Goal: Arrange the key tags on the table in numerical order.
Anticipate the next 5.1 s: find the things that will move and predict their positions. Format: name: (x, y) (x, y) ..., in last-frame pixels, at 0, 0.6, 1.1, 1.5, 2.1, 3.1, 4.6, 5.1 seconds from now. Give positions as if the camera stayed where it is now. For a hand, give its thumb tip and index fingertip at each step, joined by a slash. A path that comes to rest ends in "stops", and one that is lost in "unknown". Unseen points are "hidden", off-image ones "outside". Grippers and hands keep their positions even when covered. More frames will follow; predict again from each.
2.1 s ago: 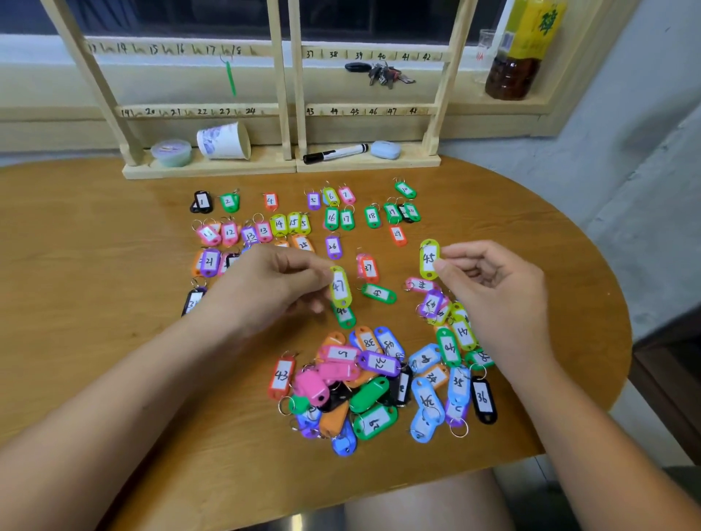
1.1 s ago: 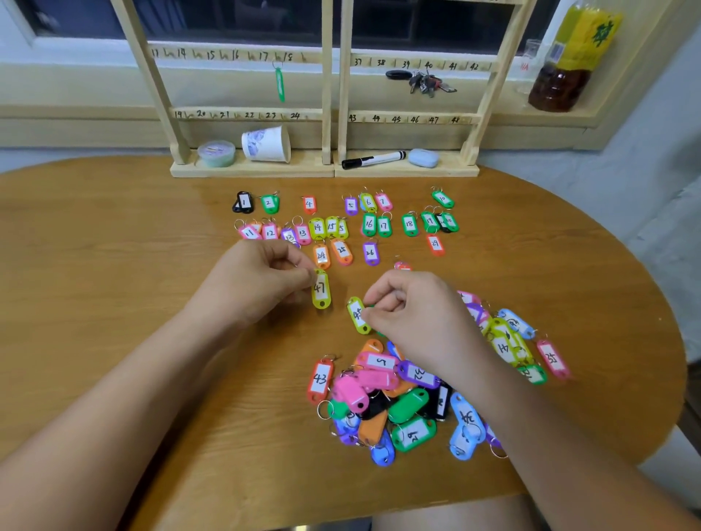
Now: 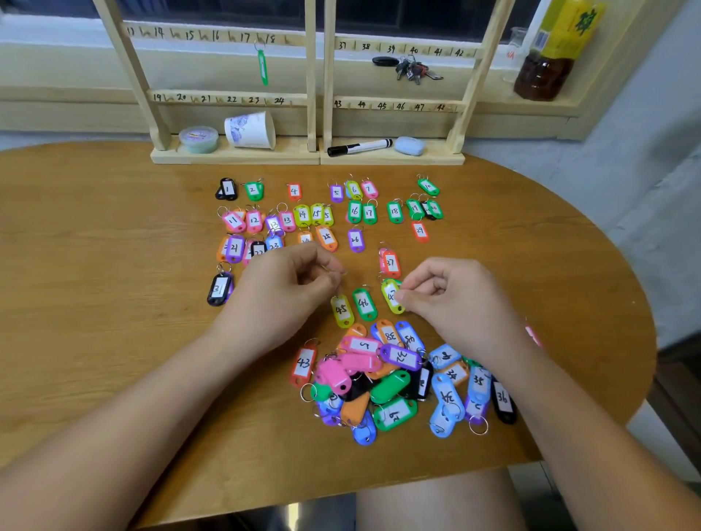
green key tag 43: hidden (400, 289) (411, 289) (343, 295) (280, 324) (282, 330) stops
red key tag 43: (305, 363) (305, 363) (305, 363) (305, 363) (305, 363) (293, 368) (295, 312) (290, 320)
pink key tag 27: (334, 376) (334, 376) (334, 376) (334, 376) (334, 376) (317, 372) (349, 319) (347, 322)
left hand: (331, 275)/(340, 277) (295, 298)/(296, 292) (312, 358)/(314, 337) (309, 364)/(303, 348) (270, 384)/(278, 360) (273, 391)/(285, 364) (291, 308)/(283, 302) (293, 308)/(293, 301)
right hand: (397, 292)/(406, 296) (403, 293)/(406, 284) (414, 292)/(425, 292) (349, 296)/(362, 294) (289, 317)/(301, 313) (304, 381)/(309, 370) (358, 327)/(349, 327) (365, 325)/(345, 320)

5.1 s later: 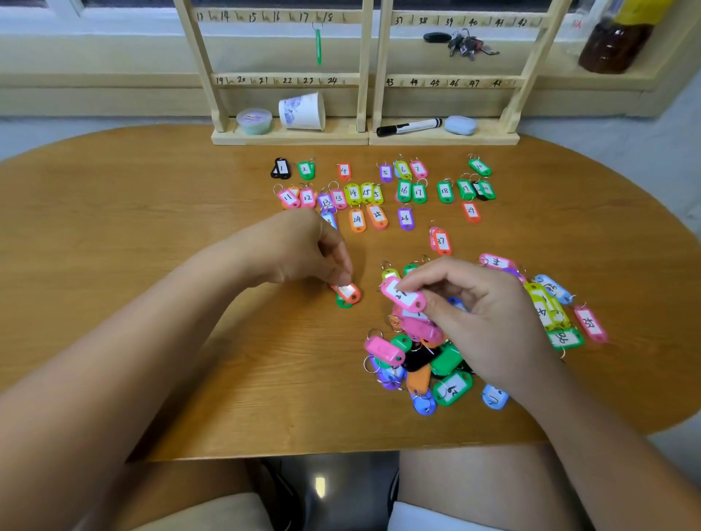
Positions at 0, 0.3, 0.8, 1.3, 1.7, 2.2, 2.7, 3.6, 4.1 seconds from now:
pink key tag 27: (403, 293) (404, 277) (435, 248) (447, 219) (426, 207) (424, 213) (421, 218) stops
pink key tag 37: (384, 350) (384, 350) (392, 355) (389, 353) (398, 293) (385, 258) (400, 250) (439, 242) (437, 240)
left hand: (348, 280)/(348, 274) (355, 268)/(355, 252) (385, 352)/(389, 332) (388, 358)/(388, 338) (392, 295)/(384, 286) (370, 259)/(377, 255) (367, 253)/(375, 238) (406, 314)/(414, 301) (420, 314)/(420, 305)
right hand: (421, 297)/(404, 289) (426, 282)/(413, 271) (445, 252)/(454, 236) (457, 222)/(458, 212) (429, 205)/(434, 199) (404, 226)/(406, 234) (411, 244)/(407, 241) (443, 241)/(444, 241) (455, 337)/(465, 324)

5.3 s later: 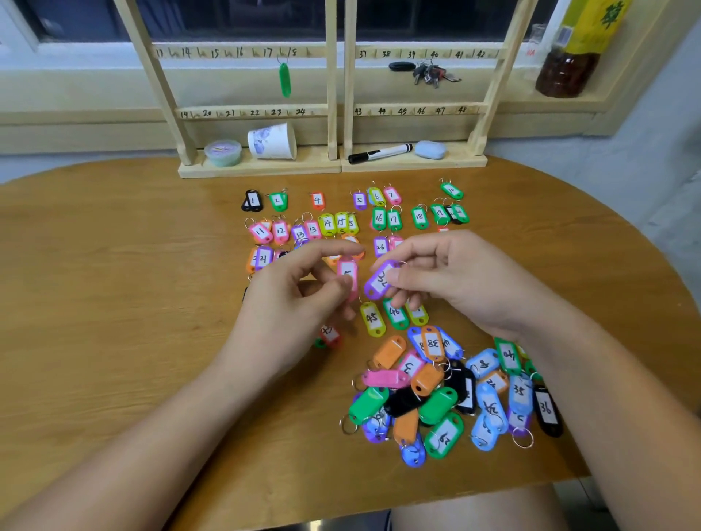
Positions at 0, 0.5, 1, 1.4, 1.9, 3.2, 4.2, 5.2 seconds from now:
pink key tag 5: (347, 276) (298, 273) (251, 271) (236, 261) (254, 273) (359, 201) stops
purple key tag 32: (381, 280) (371, 289) (305, 278) (288, 291) (290, 298) stops
light blue key tag 42: (531, 313) (531, 313) (531, 313) (531, 313) (531, 313) hidden (533, 309) (514, 268)
purple key tag 47: hidden hidden hidden (487, 307) (487, 307) (487, 307) (487, 307) (477, 292)
left hand: (341, 280)/(359, 255) (353, 285)/(356, 303) (248, 258)/(256, 257) (231, 255)/(232, 250) (237, 255)/(249, 273) (294, 271)/(300, 285) (474, 298)/(466, 296) (472, 294)/(462, 296)
right hand: (392, 280)/(385, 271) (374, 283)/(376, 271) (310, 267)/(319, 263) (288, 279)/(300, 276) (259, 272)/(266, 272) (360, 194)/(371, 194) (526, 308)/(536, 307) (514, 269)/(514, 257)

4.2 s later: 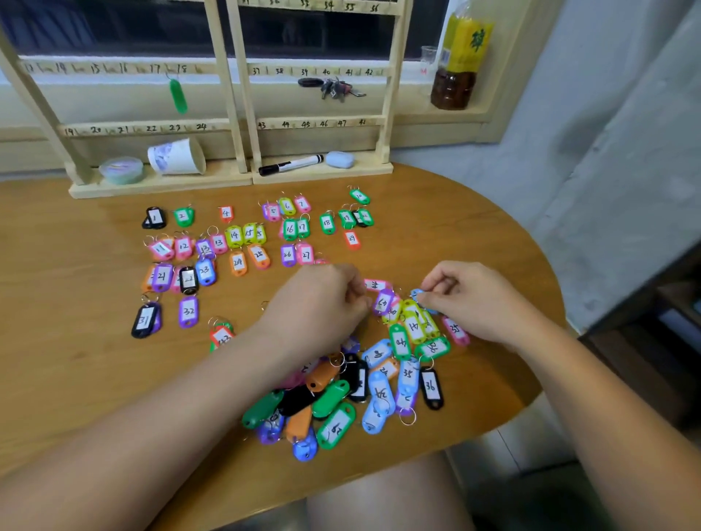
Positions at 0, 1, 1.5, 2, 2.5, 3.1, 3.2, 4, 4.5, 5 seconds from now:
light blue key tag 42: (422, 298) (396, 261) (315, 236) (310, 241) (293, 243) (302, 258) (301, 257) (236, 308) (165, 347) (173, 347)
purple key tag 47: (383, 302) (360, 287) (328, 331) (296, 271) (270, 257) (275, 252) (280, 255) (218, 270) (165, 289) (206, 292)
pink key tag 42: hidden (371, 292) (325, 358) stops
left hand: (367, 294)/(361, 293) (357, 290)/(347, 292) (325, 335)/(315, 336) (291, 278)/(289, 282) (277, 261)/(285, 265) (277, 258)/(275, 226) (279, 261)/(268, 222) (211, 262)/(209, 251) (158, 278)/(155, 271) (196, 276)/(196, 274)
right hand: (417, 298)/(425, 296) (397, 263)/(397, 252) (329, 241)/(320, 223) (326, 243)/(322, 215) (312, 250)/(317, 244) (315, 262)/(306, 246) (315, 261)/(308, 240) (248, 296)/(256, 286) (187, 334)/(206, 318) (219, 289)/(224, 284)

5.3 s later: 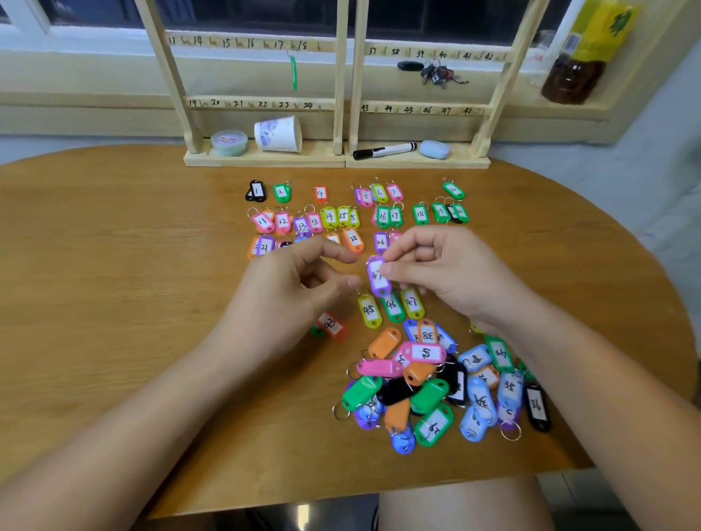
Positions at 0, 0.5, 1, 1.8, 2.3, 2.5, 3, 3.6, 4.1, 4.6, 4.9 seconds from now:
purple key tag 47: (378, 276) (410, 301) (415, 298) stops
orange key tag 38: (427, 333) (427, 333) (426, 335) (387, 230) (382, 234) (399, 219) (453, 237) hidden hidden hidden (438, 263)
orange key tag 4: (384, 343) (389, 340) (386, 344) (347, 236) (336, 251) (336, 248) (338, 252) (356, 265) (341, 237) (320, 184) (322, 192)
left hand: (354, 281)/(354, 267) (392, 343)/(386, 324) (387, 343)/(379, 334) (353, 241)/(349, 243) (332, 262)/(332, 245) (334, 268)/(337, 240) (336, 270)/(343, 230) (356, 281)/(345, 229) (343, 264)/(326, 221) (317, 245)/(308, 233) (318, 253)/(312, 242)
right hand: (385, 276)/(390, 268) (411, 294)/(421, 287) (434, 345)/(417, 328) (401, 235)/(400, 225) (394, 238)/(394, 229) (406, 230)/(412, 214) (458, 241)/(463, 233) (415, 251)/(418, 257) (350, 231)/(353, 238) (331, 185)/(331, 187) (339, 181)/(336, 185)

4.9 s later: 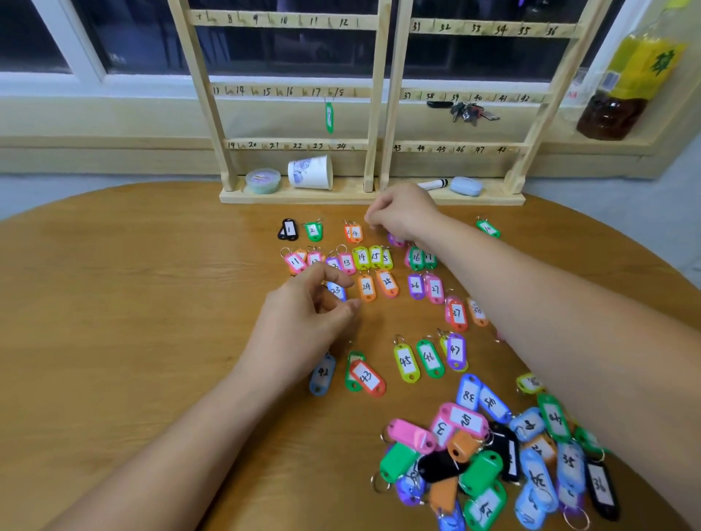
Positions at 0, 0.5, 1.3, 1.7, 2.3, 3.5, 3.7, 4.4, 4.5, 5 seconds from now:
pink key tag 42: (466, 420) (466, 420) (461, 400) (419, 284) (418, 310) (410, 323) (412, 319) (334, 362) (319, 366) (312, 375)
pink key tag 26: (411, 436) (411, 436) (409, 396) (376, 294) (377, 304) (374, 331) (369, 327) (309, 315) (300, 315) (312, 327)
left hand: (355, 302)/(349, 291) (390, 415)/(399, 393) (399, 396)/(400, 403) (353, 306)/(368, 307) (357, 316)/(369, 315) (381, 311)/(368, 285) (376, 308)/(363, 288) (310, 298)/(296, 280) (299, 298)/(285, 282) (306, 308)/(296, 297)
right hand: (372, 220)/(369, 225) (425, 340)/(427, 342) (457, 405)/(470, 399) (433, 296)/(432, 284) (420, 317)/(420, 302) (415, 309)/(422, 295) (417, 307)/(421, 294) (331, 341)/(343, 337) (319, 342)/(333, 340) (320, 320)/(321, 336)

